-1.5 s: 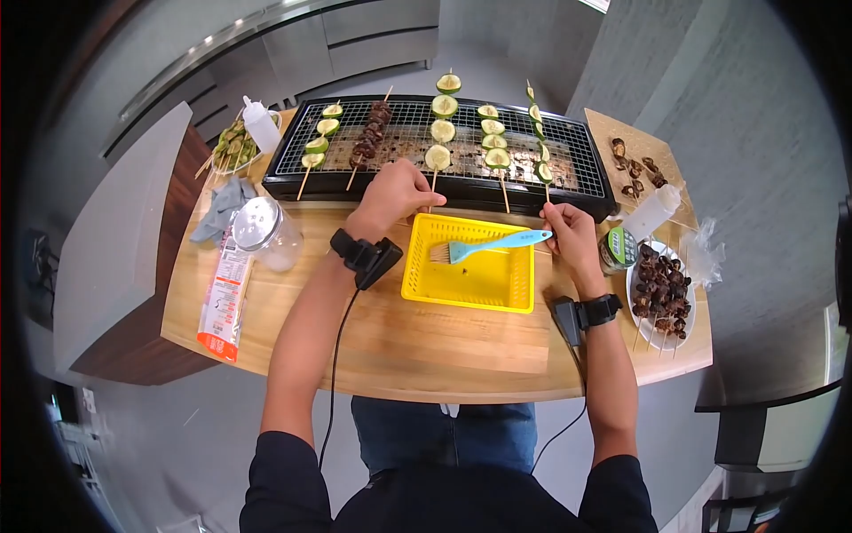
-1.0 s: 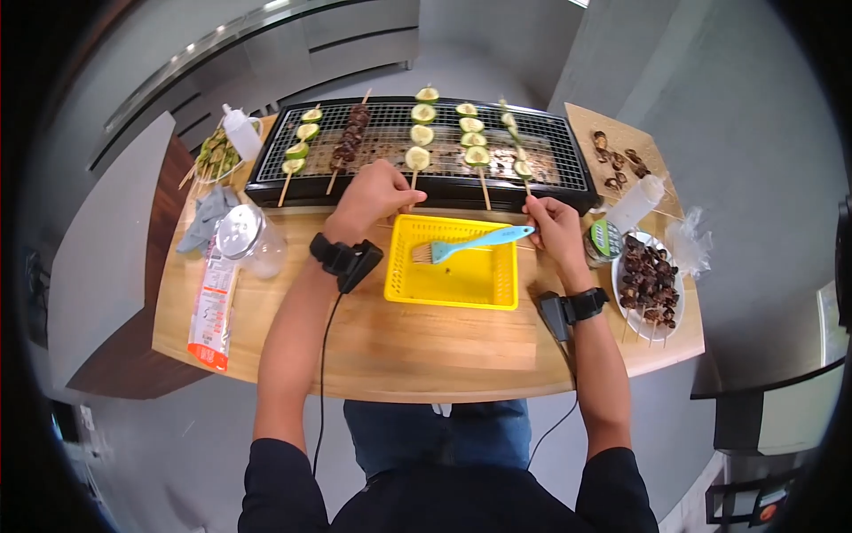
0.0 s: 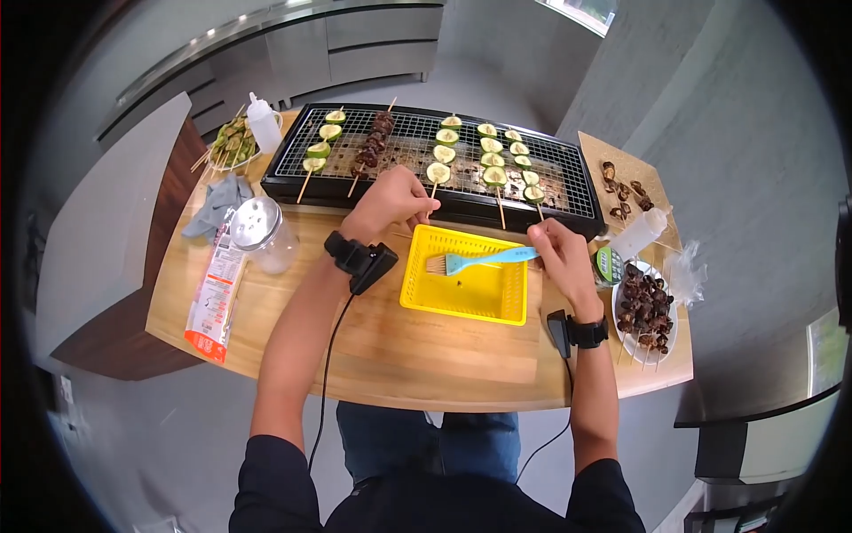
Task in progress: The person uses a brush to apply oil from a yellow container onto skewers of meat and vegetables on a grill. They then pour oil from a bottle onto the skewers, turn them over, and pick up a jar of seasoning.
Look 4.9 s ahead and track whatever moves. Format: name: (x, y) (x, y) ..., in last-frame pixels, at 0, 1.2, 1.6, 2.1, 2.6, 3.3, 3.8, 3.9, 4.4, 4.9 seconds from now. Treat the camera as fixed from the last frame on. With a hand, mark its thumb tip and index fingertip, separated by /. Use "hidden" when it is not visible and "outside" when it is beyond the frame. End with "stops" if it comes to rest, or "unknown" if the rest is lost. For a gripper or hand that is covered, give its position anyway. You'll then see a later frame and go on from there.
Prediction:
light blue basting brush: (485, 260) (512, 137) (484, 143) (509, 128) (517, 125) (500, 119) (498, 116) (507, 113) stops
right hand: (535, 227)/(537, 243) (536, 125)/(528, 124) (513, 128)/(506, 128) (539, 123)/(529, 121) (550, 119)/(539, 117) (533, 117)/(522, 112) (526, 118)/(516, 109) (534, 117)/(525, 106) (541, 114)/(532, 103) (546, 112)/(533, 104)

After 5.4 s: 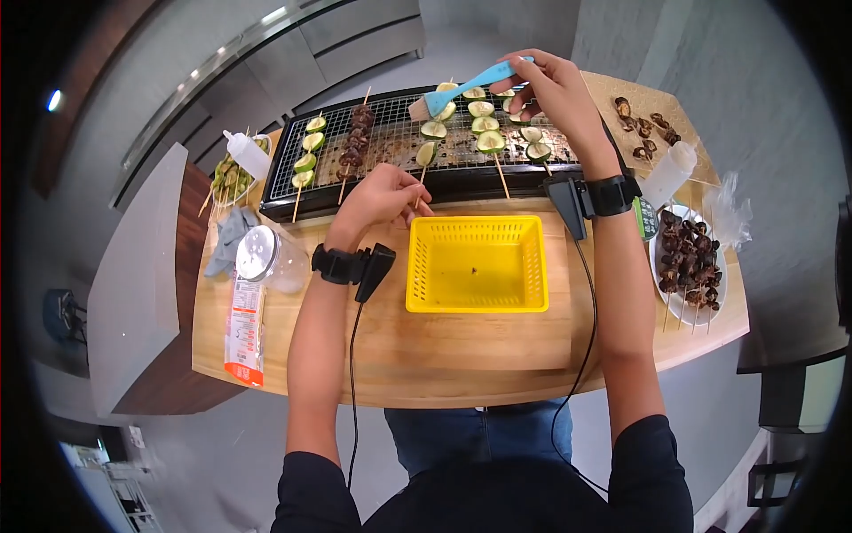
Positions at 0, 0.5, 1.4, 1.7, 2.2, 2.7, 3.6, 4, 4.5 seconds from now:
light blue basting brush: (467, 85) (466, 101) (484, 77) (494, 79) (474, 70) (475, 112) (475, 86) (489, 72) (502, 77)
right hand: (516, 61)/(501, 65) (504, 72)/(493, 77) (522, 62)/(514, 62) (532, 63)/(525, 63) (520, 50)/(512, 54) (503, 72)/(506, 81) (514, 57)/(509, 64) (525, 55)/(521, 60) (535, 59)/(536, 66)

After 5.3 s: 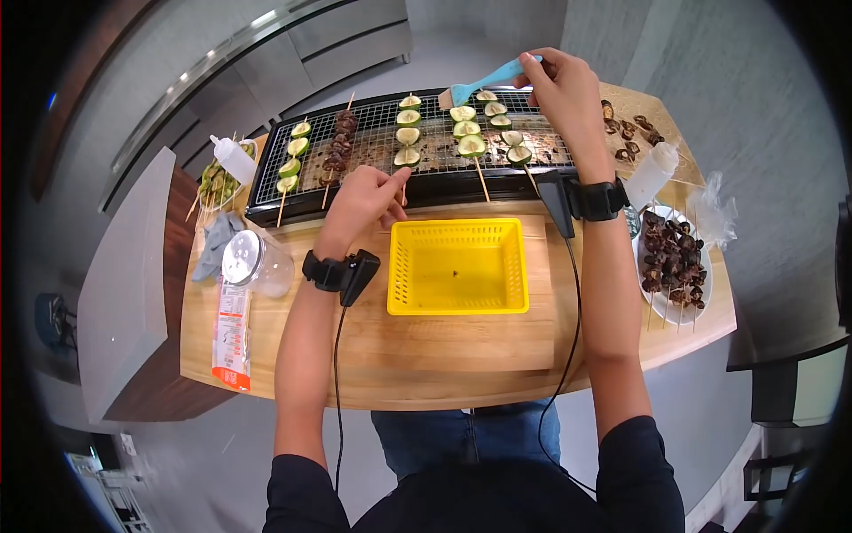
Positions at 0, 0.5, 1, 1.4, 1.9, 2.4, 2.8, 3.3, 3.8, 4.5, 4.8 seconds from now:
zucchini slice skewer: (510, 136) (510, 136) (510, 136) (511, 134) (548, 123) (543, 135) stops
light blue basting brush: (487, 81) (507, 76) (560, 94) (596, 82) (612, 80) (612, 80) (607, 81) (559, 89) (547, 92) (549, 92) (538, 94)
yellow plastic basket: (458, 268) (458, 268) (458, 268) (458, 268) (458, 268) (458, 268) (458, 268) (458, 268) (472, 294) (483, 302) (483, 302)
left hand: (410, 172)/(400, 206) (410, 210)/(395, 223) (468, 189)/(448, 201) (544, 184)/(518, 203) (565, 167)/(554, 185) (559, 184)/(555, 202) (510, 163)/(489, 181) (481, 184)/(471, 198) (438, 249)/(443, 241) (478, 197)/(481, 197) (459, 202)/(460, 199)
right hand: (527, 56)/(523, 64) (551, 52)/(545, 61) (602, 68)/(593, 77) (643, 68)/(632, 73) (657, 70)/(642, 72) (658, 71)/(643, 70) (652, 69)/(638, 70) (603, 69)/(592, 72) (593, 68)/(583, 70) (591, 69)/(582, 73) (577, 72)/(569, 75)

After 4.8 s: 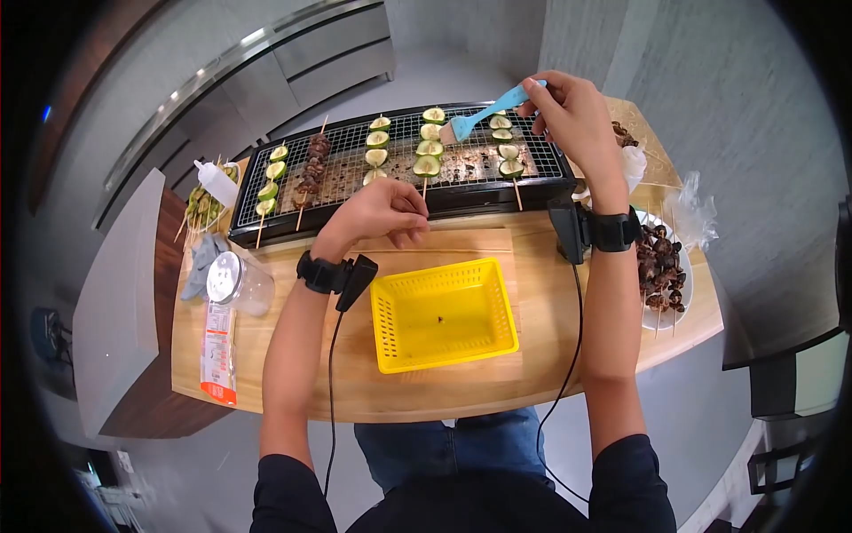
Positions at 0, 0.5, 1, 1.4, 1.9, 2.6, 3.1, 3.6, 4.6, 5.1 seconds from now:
light blue basting brush: (491, 109) (480, 112) (468, 120) (493, 115) (495, 109) (489, 112) (479, 123) (471, 123) (497, 101) (510, 92)
right hand: (528, 83)/(524, 87) (519, 86)/(514, 92) (511, 90)/(505, 94) (530, 90)/(525, 91) (533, 88)/(528, 89) (535, 84)/(526, 87) (519, 96)/(511, 98) (511, 94)/(505, 100) (538, 85)/(530, 87) (545, 85)/(539, 87)

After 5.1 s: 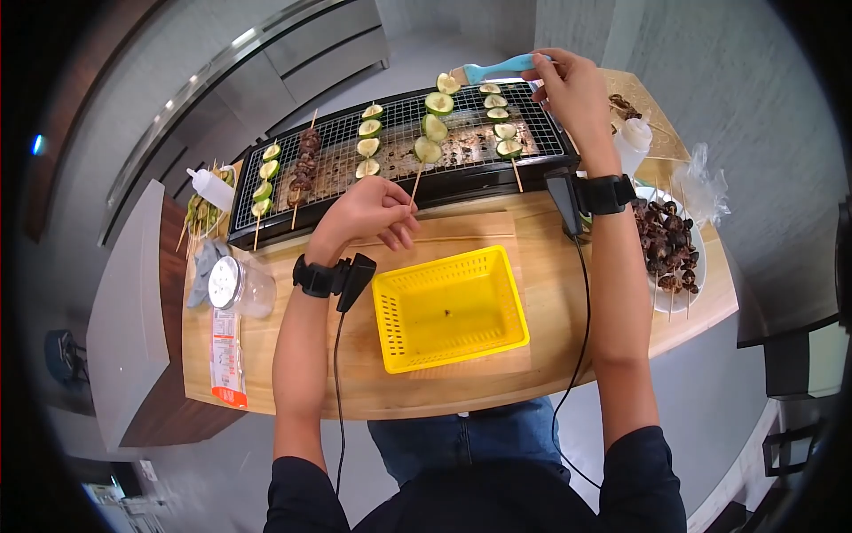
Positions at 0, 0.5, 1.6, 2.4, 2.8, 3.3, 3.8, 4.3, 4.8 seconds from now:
light blue basting brush: (499, 68) (470, 87) (482, 87) (479, 85) (479, 83) (475, 107) (442, 175) (458, 190) (432, 263)
left hand: (412, 209)/(412, 214) (412, 208)/(412, 214) (434, 201)/(442, 198) (432, 202)/(434, 207) (433, 196)/(439, 198) (375, 206)/(388, 200) (254, 218)/(247, 227) (259, 204)/(252, 215) (378, 274)/(383, 259)
right hand: (537, 58)/(531, 61) (517, 54)/(511, 60) (522, 56)/(518, 60) (523, 53)/(518, 62) (524, 53)/(517, 57) (523, 53)/(517, 70) (457, 101)/(470, 123) (456, 99)/(473, 126) (444, 204)/(449, 210)

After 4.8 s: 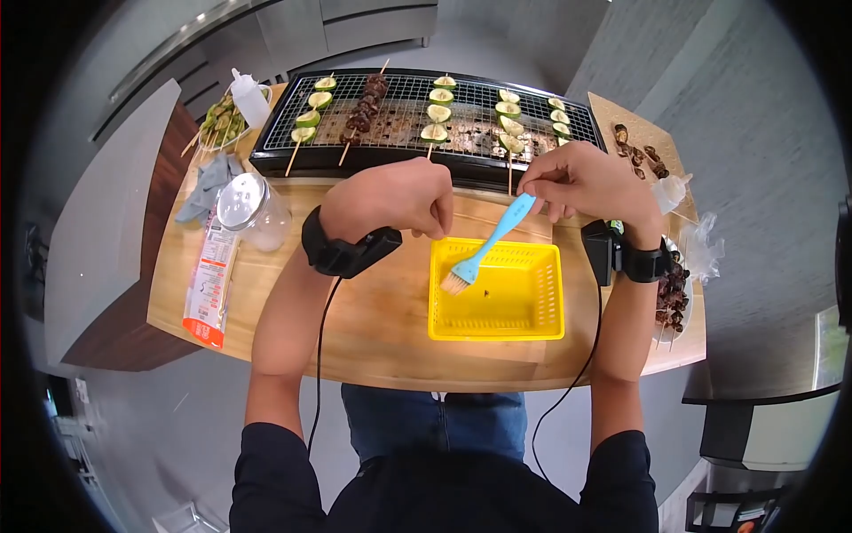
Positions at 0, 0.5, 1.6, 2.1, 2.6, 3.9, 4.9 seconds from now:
light blue basting brush: (491, 241) (479, 263) stops
translucent squeeze bottle: (667, 195) (667, 195) (655, 199) (570, 131) (511, 135) (514, 144) (505, 138)
left hand: (437, 237)/(441, 224) (404, 207)/(404, 197) (432, 218)/(442, 208) (499, 157)/(505, 128) (513, 141)/(526, 120) (509, 158)/(531, 138) (500, 138)/(515, 129)
right hand: (534, 191)/(531, 198) (530, 208)/(529, 212) (654, 197)/(670, 161) (586, 117)/(604, 71) (545, 112)/(530, 78) (538, 116)/(528, 97) (517, 158)/(523, 95)

